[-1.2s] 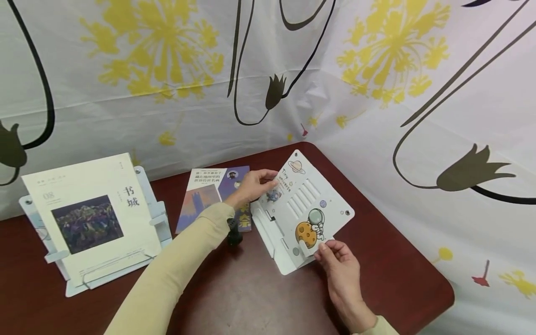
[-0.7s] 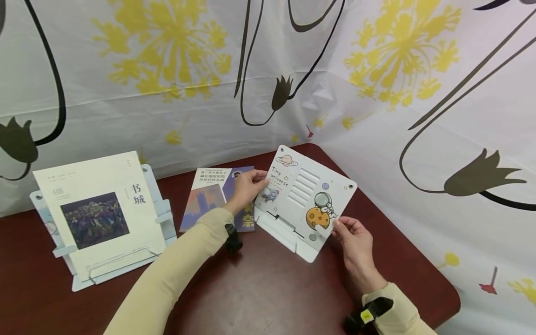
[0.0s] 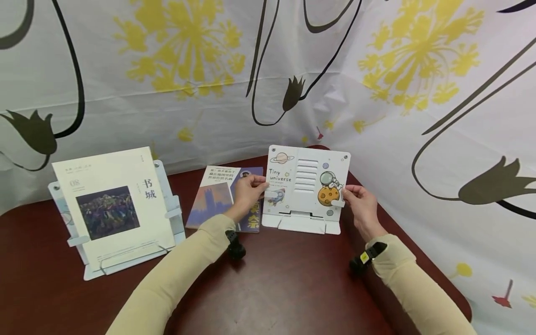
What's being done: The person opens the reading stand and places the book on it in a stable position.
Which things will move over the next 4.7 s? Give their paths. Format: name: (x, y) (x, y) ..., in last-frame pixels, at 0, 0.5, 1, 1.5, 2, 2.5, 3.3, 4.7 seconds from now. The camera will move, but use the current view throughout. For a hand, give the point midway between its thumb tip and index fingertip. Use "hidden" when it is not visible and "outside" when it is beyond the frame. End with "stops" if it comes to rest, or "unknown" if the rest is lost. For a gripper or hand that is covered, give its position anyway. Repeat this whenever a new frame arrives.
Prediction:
white astronaut-print reading stand: (306, 189) (302, 182) (300, 179) stops
left hand: (273, 182) (272, 182) (272, 182) (272, 181) (268, 179) (221, 170) (208, 183) (205, 183)
right hand: (348, 189) (342, 174) (340, 170) (338, 169) (340, 168) (290, 200) (267, 212) (259, 202)

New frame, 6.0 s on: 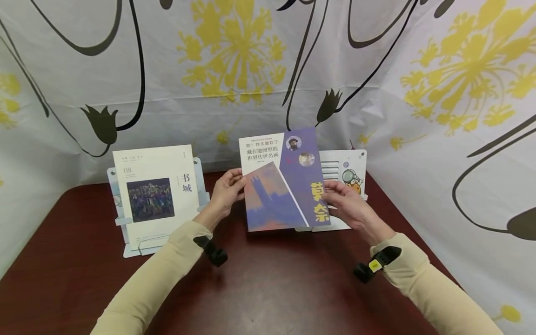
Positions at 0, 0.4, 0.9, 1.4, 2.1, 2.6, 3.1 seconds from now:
purple and white Monet book: (283, 181) (302, 194) (327, 170) (334, 150) (336, 160) (332, 173) hidden
left hand: (250, 175) (267, 181) (293, 163) (303, 150) (307, 158) (304, 169) unknown
right hand: (326, 190) (345, 180) (368, 157) (376, 137) (375, 146) (370, 159) unknown

